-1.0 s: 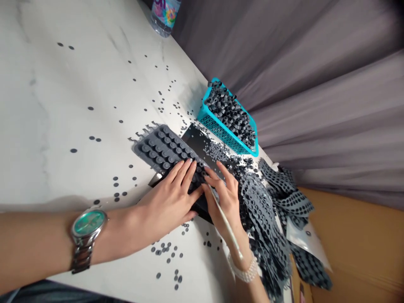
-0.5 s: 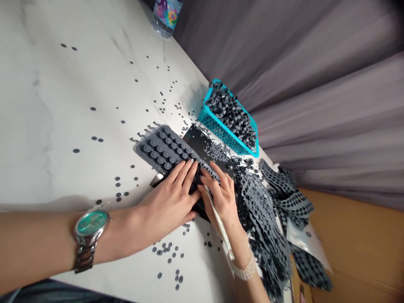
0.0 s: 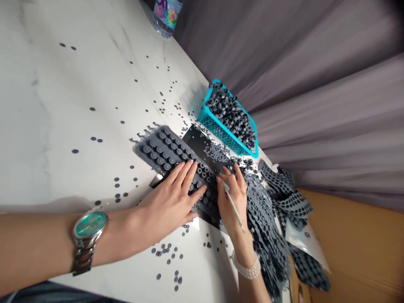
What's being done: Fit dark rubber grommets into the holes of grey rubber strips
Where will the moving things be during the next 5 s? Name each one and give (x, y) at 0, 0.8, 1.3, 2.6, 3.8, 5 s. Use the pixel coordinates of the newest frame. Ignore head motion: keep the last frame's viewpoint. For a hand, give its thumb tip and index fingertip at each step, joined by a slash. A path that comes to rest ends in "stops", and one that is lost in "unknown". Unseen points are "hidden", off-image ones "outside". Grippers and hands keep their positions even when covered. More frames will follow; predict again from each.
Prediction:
thin white stick tool: (233, 205) (215, 196) (218, 215) (210, 200) (220, 195) (214, 204)
left hand: (198, 212)/(205, 184) (197, 210)/(202, 182) (191, 210)/(191, 183) (194, 211)/(196, 182) (194, 214)/(203, 183) (195, 211)/(196, 186)
right hand: (221, 179)/(218, 176) (210, 167)/(205, 165) (200, 182)/(195, 178) (197, 169)/(192, 164) (210, 168)/(206, 165) (195, 172)/(191, 167)

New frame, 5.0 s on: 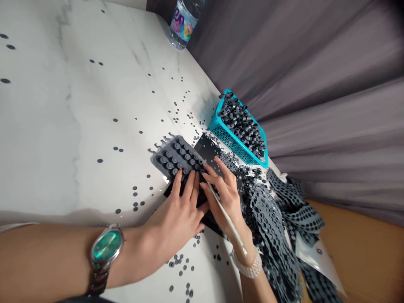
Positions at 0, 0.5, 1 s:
thin white stick tool: (226, 216) (217, 216) (236, 204)
left hand: (204, 221)/(205, 195) (205, 221)/(203, 195) (207, 223)/(214, 195)
right hand: (206, 182)/(202, 177) (203, 180)/(195, 176) (215, 174)/(213, 170)

